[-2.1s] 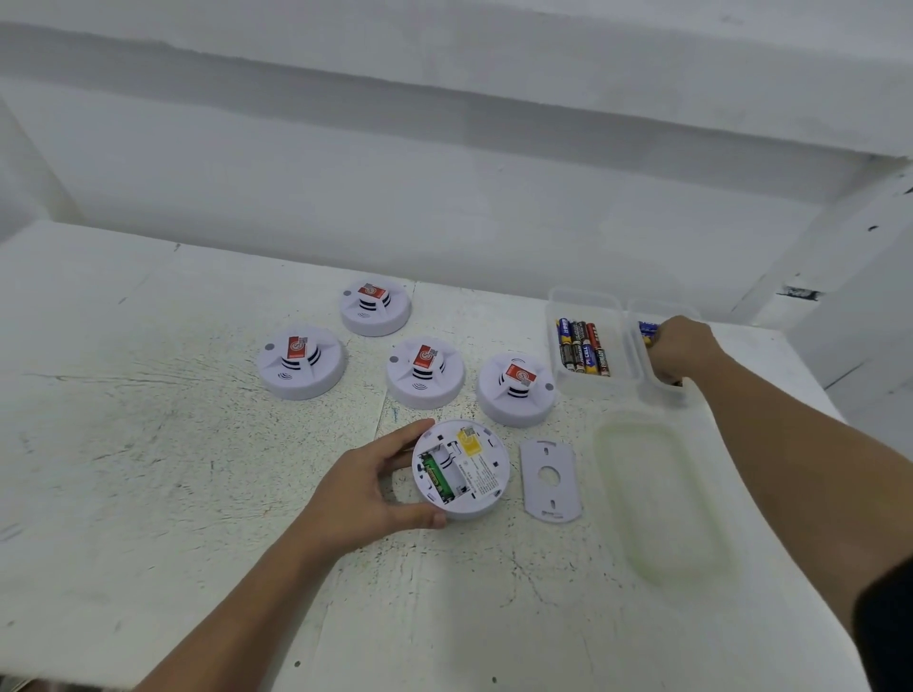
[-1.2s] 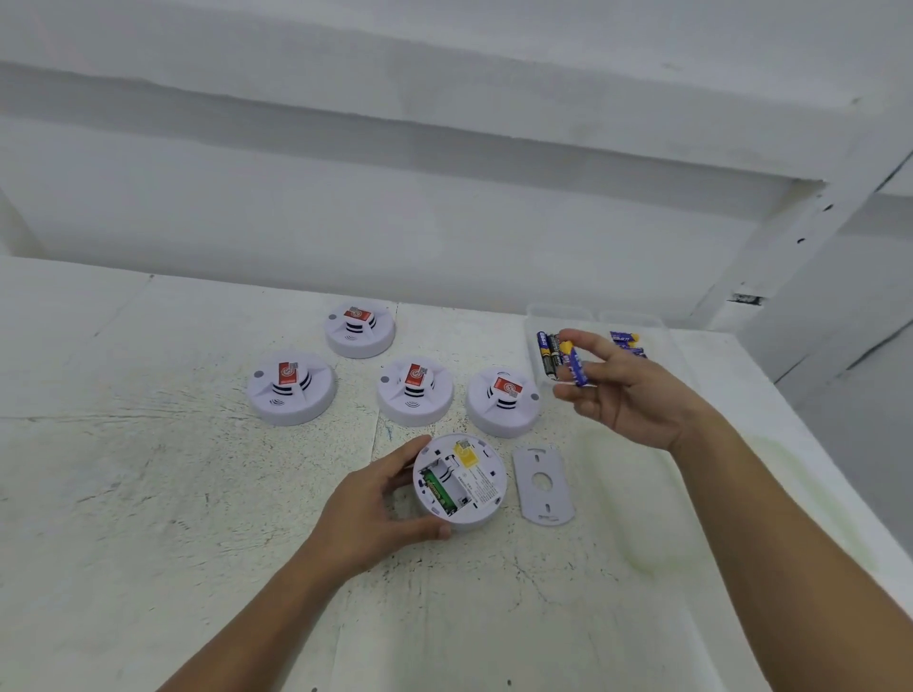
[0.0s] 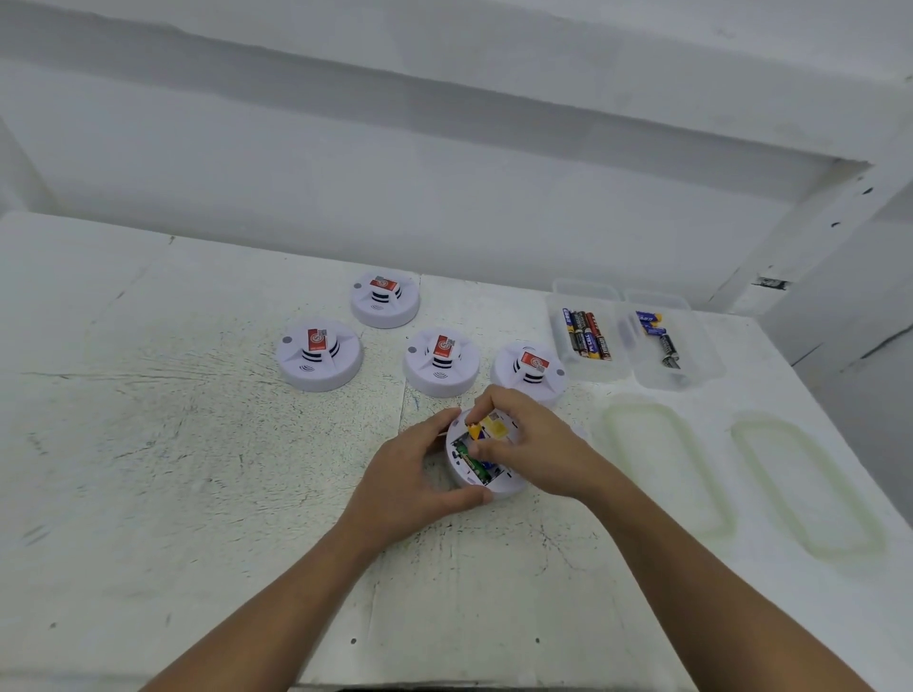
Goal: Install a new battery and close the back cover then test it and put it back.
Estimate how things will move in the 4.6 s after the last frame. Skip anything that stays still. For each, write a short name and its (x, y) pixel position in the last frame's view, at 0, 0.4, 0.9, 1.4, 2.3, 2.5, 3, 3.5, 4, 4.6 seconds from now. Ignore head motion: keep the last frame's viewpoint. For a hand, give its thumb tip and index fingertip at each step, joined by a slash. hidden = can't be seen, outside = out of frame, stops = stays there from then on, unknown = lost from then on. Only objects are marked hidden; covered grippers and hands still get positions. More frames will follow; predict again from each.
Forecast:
blue and yellow battery: (482, 441) (479, 443) (484, 457) (484, 458) (482, 457) (482, 462) (483, 463) hidden hidden hidden
white oval back cover plate: (580, 445) (580, 445) (580, 445) (580, 445) (560, 449) (560, 458) (574, 437) (501, 454) (492, 456) (486, 454)
left hand: (494, 496)/(470, 410) (496, 495)/(474, 411) (498, 487)/(473, 414) (496, 490)/(465, 410) (493, 501)/(466, 413) (492, 507)/(473, 414) (494, 515)/(473, 413) stops
right hand: (467, 442)/(471, 422) (469, 446)/(463, 420) (469, 432)/(472, 435) (463, 437)/(465, 407) (546, 464)/(561, 476) (542, 480)/(563, 486) (562, 430)/(565, 455) (517, 482)/(510, 461) (512, 465)/(502, 461) (496, 474)/(459, 448)

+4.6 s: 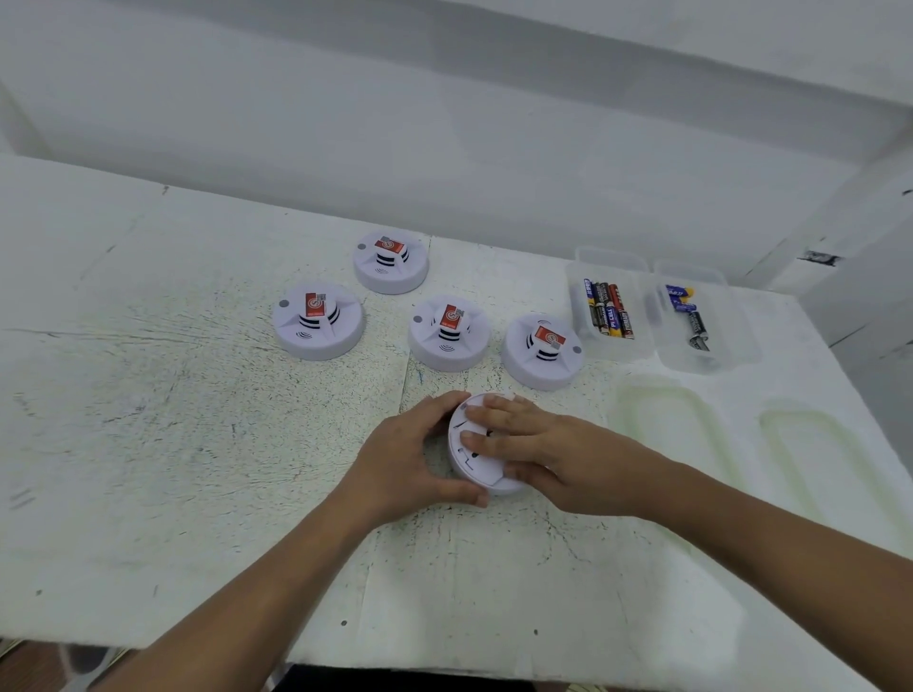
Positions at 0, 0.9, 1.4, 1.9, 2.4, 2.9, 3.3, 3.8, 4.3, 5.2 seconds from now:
white round smoke detector: (488, 444) (503, 451) (509, 449) (511, 451) (511, 453) (508, 437) (505, 422) (508, 401) stops
white oval back cover plate: (491, 442) (510, 447) (516, 446) (518, 448) (519, 451) (512, 433) hidden hidden hidden hidden
left hand: (493, 505)/(484, 393) (527, 506)/(505, 411) (529, 503)/(511, 406) (530, 502)/(514, 406) (527, 502)/(516, 406) (515, 484)/(512, 405) (473, 388)/(490, 417) (477, 412)/(487, 392) (473, 411)/(486, 375) (470, 414)/(486, 371)
right hand: (502, 460)/(463, 429) (521, 481)/(495, 407) (524, 489)/(511, 415) (524, 490)/(521, 415) (517, 493)/(521, 417) (544, 450)/(530, 411) (521, 436)/(516, 396) (542, 393)/(518, 379) (540, 396)/(516, 391) (542, 397)/(517, 394)

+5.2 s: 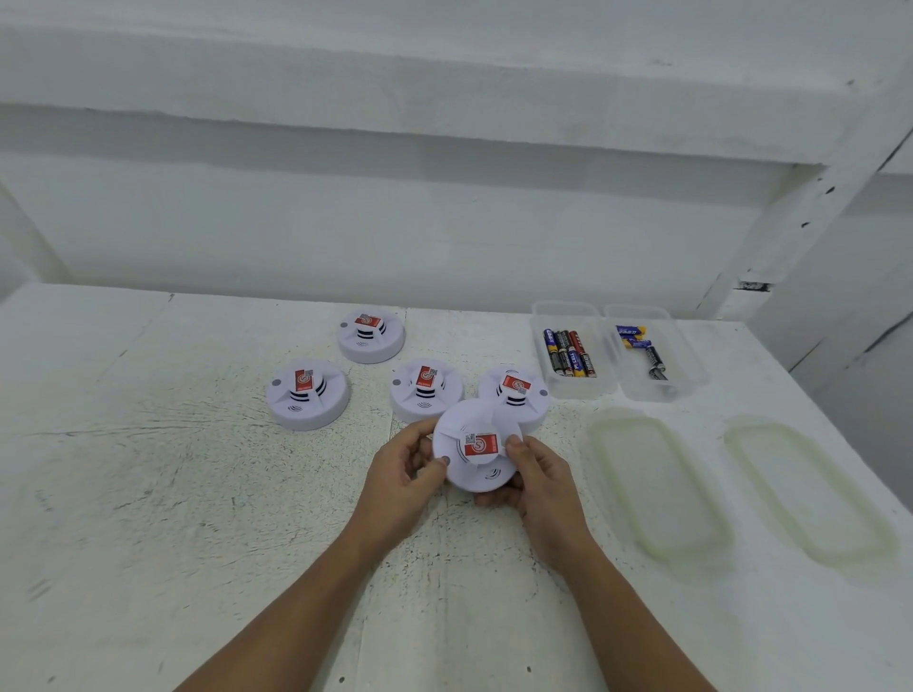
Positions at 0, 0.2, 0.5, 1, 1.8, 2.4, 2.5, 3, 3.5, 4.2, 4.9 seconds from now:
white round smoke detector: (476, 445) (476, 442) (471, 439) (470, 439) (470, 440) (471, 440) (471, 440) (471, 439) (471, 439) (471, 358) (468, 332)
left hand: (445, 460)/(456, 420) (442, 451)/(447, 412) (439, 448)/(439, 405) (439, 449)/(439, 406) (439, 450)/(439, 406) (441, 450)/(439, 407) (440, 450)/(440, 407) (439, 451)/(439, 408) (435, 450)/(438, 408) (435, 356)/(437, 325) (451, 335)/(443, 308)
right hand: (510, 438)/(487, 438) (507, 438)/(488, 427) (500, 444)/(492, 420) (501, 445)/(492, 422) (501, 446)/(494, 422) (502, 447)/(492, 424) (500, 446)/(491, 425) (499, 446)/(492, 423) (501, 447)/(492, 423) (499, 355)/(501, 338) (488, 322)/(487, 319)

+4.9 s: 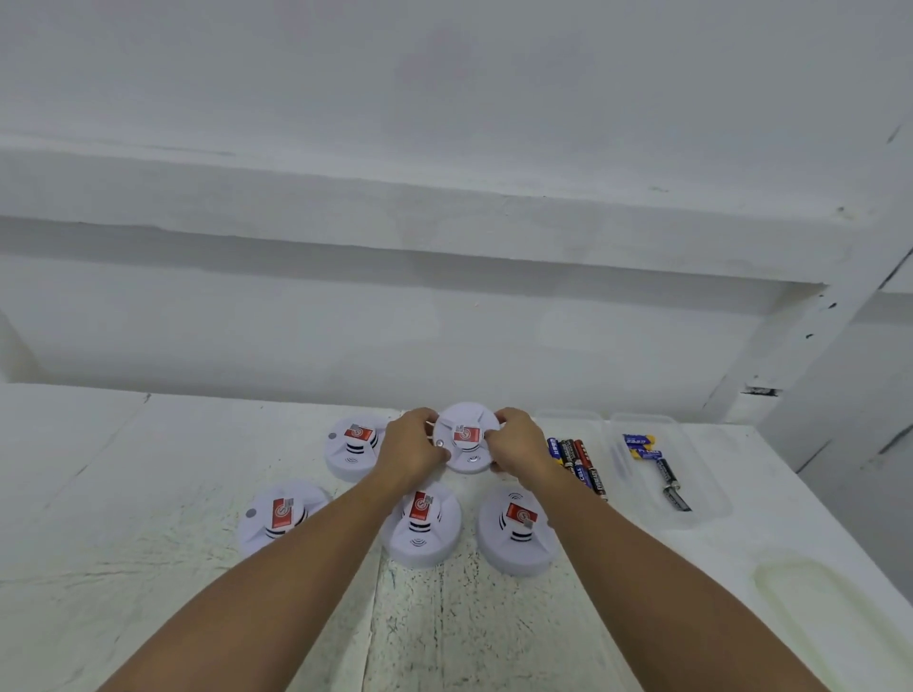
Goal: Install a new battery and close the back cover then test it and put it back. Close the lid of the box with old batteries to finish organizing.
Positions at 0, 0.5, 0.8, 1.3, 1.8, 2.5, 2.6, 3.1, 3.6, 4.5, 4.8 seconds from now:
clear plastic box with a few batteries: (660, 469) (660, 469) (660, 469) (660, 469) (667, 470) (716, 477) (727, 479) (734, 485) stops
clear lid with green rim: (845, 635) (845, 635) (845, 635) (845, 635) (845, 635) (845, 635) (845, 635) (866, 669) (900, 666) (723, 457) (720, 462)
left hand: (449, 452)/(441, 419) (440, 448)/(443, 440) (450, 449)/(443, 427) (520, 439)/(518, 418) (664, 470)/(652, 465) (721, 473)/(712, 456) (739, 476)/(722, 467) (827, 625)/(772, 578) (872, 637)/(824, 590) (708, 447)/(664, 424) (703, 453)/(665, 430)
right hand: (490, 436)/(487, 430) (497, 439)/(495, 445) (496, 444)/(482, 452) (583, 423)/(569, 412) (706, 473)/(711, 452) (757, 477)/(751, 471) (770, 470)/(761, 480) (884, 608)/(900, 604) outside (741, 442)/(767, 448) (736, 452)/(749, 459)

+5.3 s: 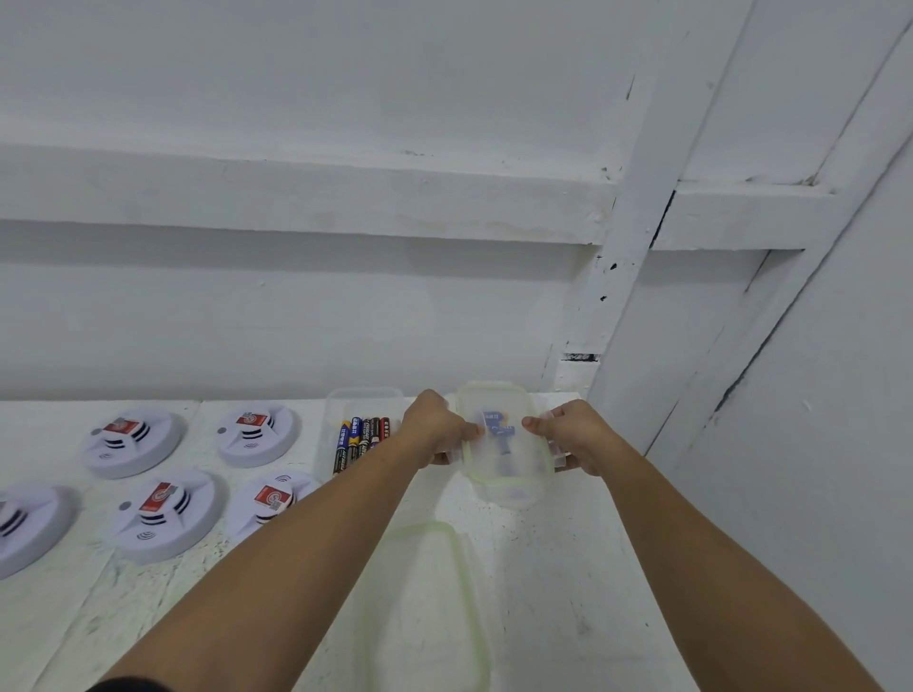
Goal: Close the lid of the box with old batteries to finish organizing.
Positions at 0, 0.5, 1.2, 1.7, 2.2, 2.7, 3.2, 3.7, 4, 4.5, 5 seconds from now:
clear lid with green rim: (422, 621) (422, 621) (422, 621) (422, 621) (422, 621) (422, 621) (424, 613) (419, 613) (413, 600) (361, 417) (368, 433)
left hand: (482, 428)/(452, 410) (480, 428)/(460, 428) (475, 434)/(458, 431) (521, 485)/(512, 441) (521, 490)/(511, 444) (503, 456)/(497, 416) (399, 590)/(372, 548) (378, 611)/(362, 551) (366, 616)/(333, 556) (314, 422)/(297, 402) (331, 439)/(304, 431)
right hand: (519, 422)/(531, 431) (525, 420)/(552, 422) (521, 425)/(533, 430) (504, 387)/(504, 380) (502, 394)/(498, 398) (522, 377)/(522, 382) (535, 531)/(554, 524) (448, 601)/(477, 562) (447, 590)/(472, 545) (383, 405)/(391, 378) (385, 421)/(393, 395)

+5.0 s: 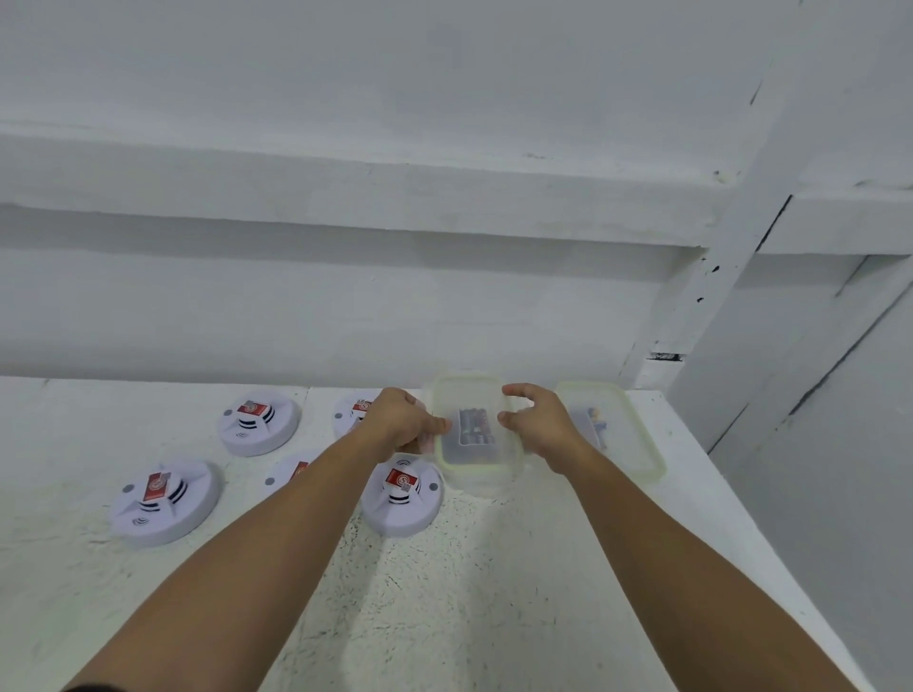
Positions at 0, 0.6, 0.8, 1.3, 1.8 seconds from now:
left hand: (453, 428)/(427, 419) (448, 428)/(435, 423) (447, 430)/(435, 421) (448, 426)/(437, 381) (486, 478)/(472, 415)
right hand: (498, 412)/(501, 389) (499, 416)/(512, 410) (496, 416)/(503, 416) (500, 419)/(507, 406) (476, 374)/(478, 379)

